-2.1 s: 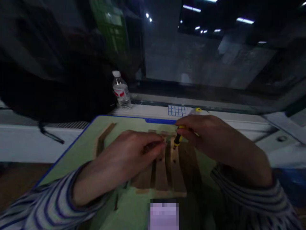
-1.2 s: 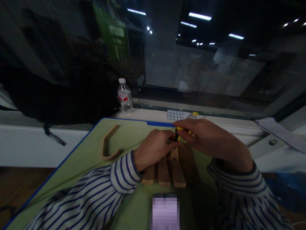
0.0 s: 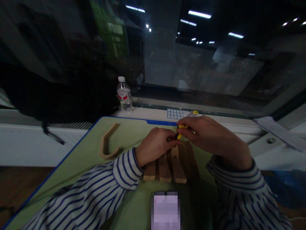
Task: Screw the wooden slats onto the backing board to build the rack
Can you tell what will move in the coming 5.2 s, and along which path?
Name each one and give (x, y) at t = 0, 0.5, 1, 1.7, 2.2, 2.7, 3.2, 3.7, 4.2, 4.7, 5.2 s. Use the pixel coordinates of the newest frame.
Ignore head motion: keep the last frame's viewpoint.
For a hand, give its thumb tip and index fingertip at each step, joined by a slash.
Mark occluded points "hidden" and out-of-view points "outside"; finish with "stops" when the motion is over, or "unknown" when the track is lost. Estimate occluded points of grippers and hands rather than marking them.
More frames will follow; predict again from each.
left hand: (181, 143)/(178, 143) (180, 142)/(177, 143) (178, 143)/(177, 145) (179, 143)/(179, 142) (179, 143)/(176, 145) (178, 143)/(179, 144) (179, 144)/(179, 143) (179, 143)/(179, 143) (179, 143)/(180, 144) (180, 176)/(174, 173) (181, 183)/(181, 185)

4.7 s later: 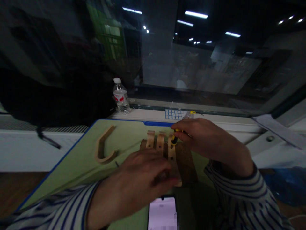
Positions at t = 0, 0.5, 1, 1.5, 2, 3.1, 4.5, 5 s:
left hand: (177, 179)/(170, 176) (176, 187)/(178, 188) (174, 197)/(182, 186) (174, 193)/(179, 185) (174, 205)/(181, 186) (164, 182)/(178, 180) (164, 185)/(180, 182) (163, 185)/(179, 182)
right hand: (177, 133)/(172, 134) (177, 134)/(171, 132) (177, 133)/(170, 132) (177, 133)/(169, 132) (176, 132)/(169, 129) (176, 135)/(169, 130) (177, 137)/(165, 134) (174, 137)/(168, 136)

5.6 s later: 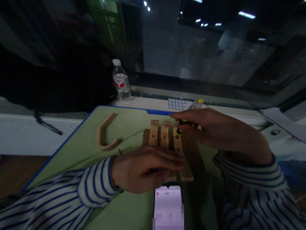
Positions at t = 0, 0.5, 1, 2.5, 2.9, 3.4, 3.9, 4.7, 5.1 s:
right hand: (182, 127)/(169, 117) (185, 129)/(169, 122) (185, 127)/(174, 124) (182, 126)/(171, 123) (180, 127)/(179, 124) (179, 125)/(172, 126) (188, 128)/(172, 120) (184, 125)/(177, 124) (184, 125)/(180, 123)

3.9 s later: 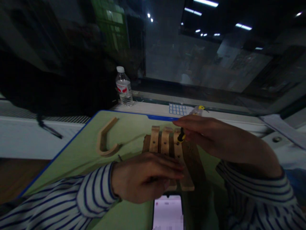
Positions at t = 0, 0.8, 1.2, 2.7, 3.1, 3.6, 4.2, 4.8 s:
right hand: (189, 135)/(173, 126) (185, 131)/(178, 130) (185, 132)/(181, 129) (189, 133)/(174, 129) (185, 133)/(180, 128) (182, 134)/(175, 131) (187, 135)/(172, 125) (187, 135)/(176, 133)

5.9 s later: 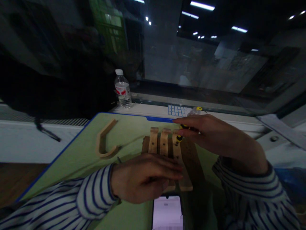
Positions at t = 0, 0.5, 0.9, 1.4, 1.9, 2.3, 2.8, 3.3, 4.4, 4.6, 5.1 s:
right hand: (178, 133)/(172, 126) (186, 136)/(170, 132) (188, 136)/(175, 132) (183, 137)/(178, 137) (179, 136)/(172, 133) (183, 135)/(170, 123) (184, 134)/(171, 133) (181, 134)/(177, 132) (187, 136)/(172, 133) (187, 136)/(174, 135) (180, 135)/(178, 130)

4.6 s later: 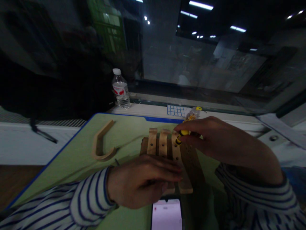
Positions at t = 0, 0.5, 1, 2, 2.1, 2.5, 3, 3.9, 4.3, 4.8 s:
right hand: (186, 136)/(173, 135) (180, 136)/(178, 131) (177, 135)/(171, 130) (183, 134)/(176, 128) (183, 135)/(176, 129) (178, 133)/(171, 134) (183, 135)/(174, 137) (177, 135)/(176, 130) (175, 135)/(171, 134) (182, 137)/(166, 132)

